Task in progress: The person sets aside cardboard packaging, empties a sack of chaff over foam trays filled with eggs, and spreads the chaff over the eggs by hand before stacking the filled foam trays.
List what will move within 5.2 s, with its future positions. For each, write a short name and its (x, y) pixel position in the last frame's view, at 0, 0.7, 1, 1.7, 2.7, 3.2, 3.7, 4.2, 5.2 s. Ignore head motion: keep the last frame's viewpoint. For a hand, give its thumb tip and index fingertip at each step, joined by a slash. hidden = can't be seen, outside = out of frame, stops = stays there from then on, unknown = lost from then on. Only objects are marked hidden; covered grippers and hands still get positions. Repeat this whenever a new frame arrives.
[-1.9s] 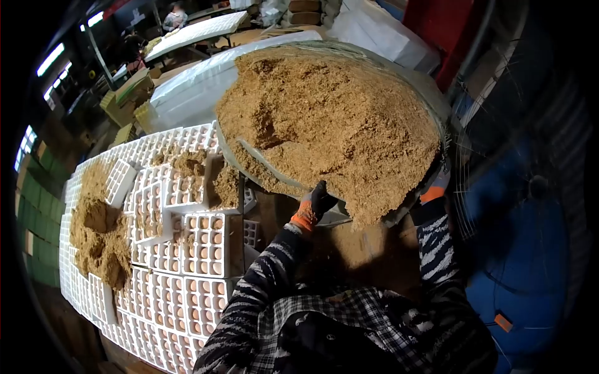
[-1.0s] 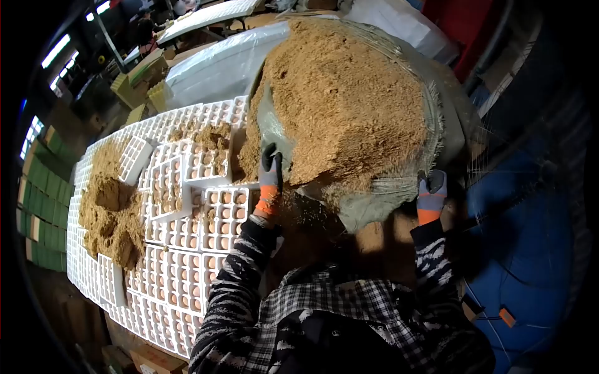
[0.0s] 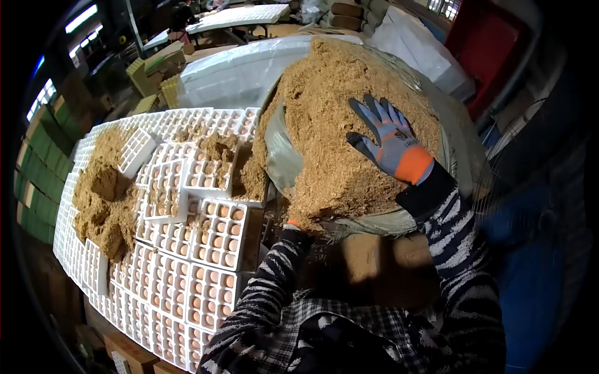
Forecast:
green woven sack of chaff: (360, 138) (357, 136) (358, 135) (362, 135) (361, 141) (353, 140) (346, 132) (355, 151) (355, 151)
left hand: (318, 206)/(319, 193) (333, 197)/(329, 182) (338, 205)/(333, 189) unknown
right hand: (349, 140)/(356, 100) (350, 149)/(351, 106) (378, 149)/(367, 112) (377, 170)/(369, 117) (360, 184)/(344, 145) (346, 124)/(335, 91) (321, 82)/(322, 55) (459, 159)/(464, 135) (249, 361)/(245, 360)

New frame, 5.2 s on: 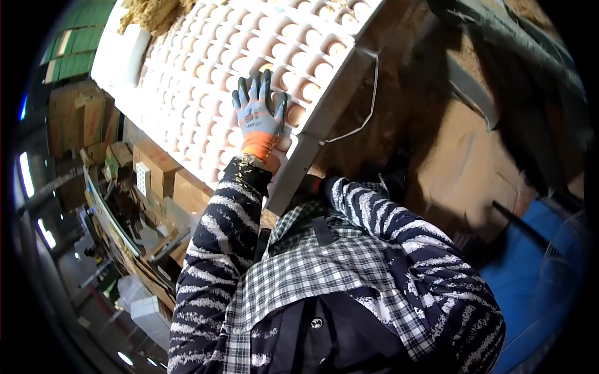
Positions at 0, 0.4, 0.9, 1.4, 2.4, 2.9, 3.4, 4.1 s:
right hand: (287, 188)/(283, 185) (285, 191)/(284, 193) (422, 189)/(428, 184) unknown

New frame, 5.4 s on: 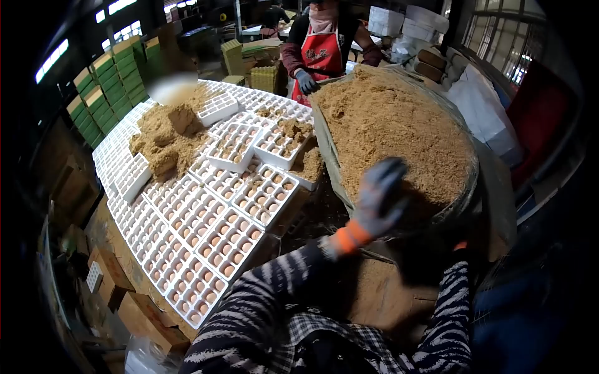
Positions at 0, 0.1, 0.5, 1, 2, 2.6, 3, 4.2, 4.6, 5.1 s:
green woven sack of chaff: (393, 159) (395, 156) (396, 154) (366, 144) (282, 220) (282, 220) (282, 220) (282, 220) (309, 122) (308, 119)
small red utility knife: hidden hidden hidden hidden (301, 304) (227, 323) (229, 329) hidden hidden hidden
left hand: (402, 202)/(400, 170) (349, 195)/(335, 172) (351, 190)/(348, 183) (300, 143)/(308, 139) (222, 285)/(221, 267) (222, 283)/(224, 270) (221, 283)/(225, 270) (220, 285)/(220, 269) (219, 188)/(231, 185) (235, 152)/(255, 146)
right hand: (454, 209)/(455, 204) (461, 197)/(462, 192) (464, 188)/(460, 183) (417, 207)/(412, 199) (324, 289)/(312, 287) (234, 326)/(232, 321) (232, 332)/(231, 328) (266, 260)/(268, 243) (294, 172)/(289, 142) (264, 184)/(263, 138)

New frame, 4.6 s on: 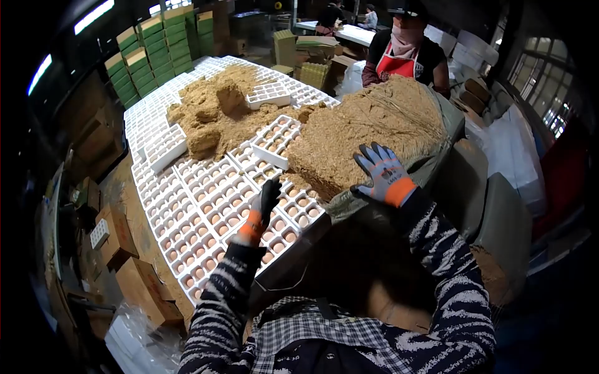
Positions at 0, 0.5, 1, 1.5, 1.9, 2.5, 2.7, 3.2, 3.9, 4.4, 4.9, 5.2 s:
green woven sack of chaff: (379, 140) (378, 137) (376, 143) (380, 152) (372, 174) (384, 161) (392, 164) (395, 157) (406, 143) (390, 155) (403, 162) (415, 162)
left hand: (268, 184)/(279, 182) (290, 149)/(312, 148) (323, 196)/(316, 188) (339, 200)/(340, 200) (266, 137)/(263, 136) (321, 198)/(318, 200) (315, 207)/(315, 204) (302, 168)/(309, 168) (275, 93)/(271, 89) (308, 164)/(311, 147) (320, 210)/(321, 206) (323, 214)/(327, 213)
right hand: (357, 188)/(358, 156) (325, 193)/(335, 146) (308, 112)/(327, 108) (302, 117)/(318, 117) (311, 80)/(307, 60) (405, 179)/(416, 141) (426, 215)/(441, 201) (423, 206)/(423, 198) (407, 190)/(420, 183) (399, 210)/(415, 201) (408, 224)/(418, 217) (405, 233)/(410, 226)

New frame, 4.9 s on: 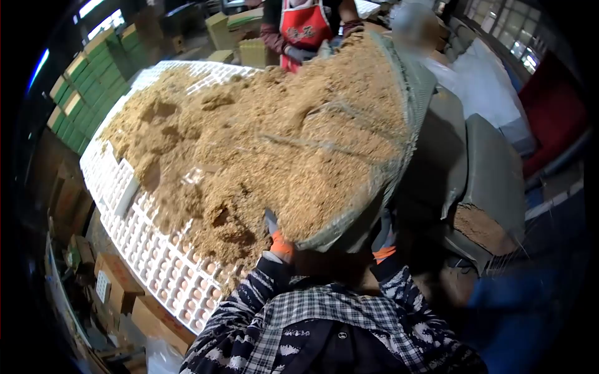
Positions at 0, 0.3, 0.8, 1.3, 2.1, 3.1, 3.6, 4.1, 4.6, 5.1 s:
green woven sack of chaff: (356, 150) (363, 144) (366, 127) (424, 107) (405, 107) stops
empty white foam egg tray: (103, 285) (103, 285) (103, 285) (103, 285) (103, 285) (103, 285) (103, 285) (103, 285) (101, 280) (68, 189)
left hand: (282, 211)/(283, 205) (287, 213)/(292, 210) (296, 194)/(304, 188) (447, 143)/(449, 125) (226, 346)/(220, 341) (160, 357)/(160, 353) (116, 314)/(116, 314) (105, 282)/(106, 284) (105, 274)/(106, 275) (66, 214)/(65, 209)
right hand: (381, 213)/(392, 199) (381, 218)/(386, 207) (377, 207)/(379, 194) (454, 172)/(462, 162) (262, 282)/(247, 271) (172, 313)/(157, 298) (104, 273)/(97, 267) (116, 252)/(116, 246) (84, 241)/(85, 234) (64, 200)/(63, 186)

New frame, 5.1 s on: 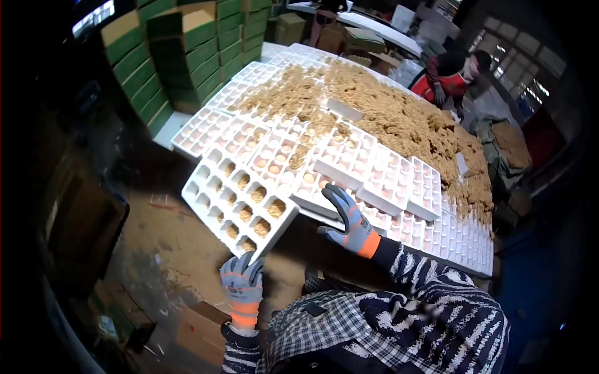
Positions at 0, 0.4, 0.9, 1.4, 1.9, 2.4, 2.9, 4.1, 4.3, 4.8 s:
empty white foam egg tray: (239, 204) (409, 145) (416, 158) (470, 158) (464, 149) (441, 124) (424, 120) (476, 238) (488, 214) (449, 144)
left hand: (258, 273)/(261, 262) (392, 202)/(405, 194) (338, 143)/(332, 126) (342, 153)/(335, 133) (383, 127)/(376, 112) (388, 108)/(382, 105) (374, 129)/(369, 133) (444, 221)/(458, 216) (424, 199)/(435, 193) (362, 153)/(351, 138)
right hand: (321, 231)/(325, 193) (433, 177)/(433, 164) (403, 185)/(411, 165) (455, 180)/(462, 166) (451, 163)/(456, 153) (434, 146)/(430, 135) (432, 147)/(423, 141) (458, 244)/(474, 240) (473, 226)/(483, 216) (435, 158)/(438, 148)

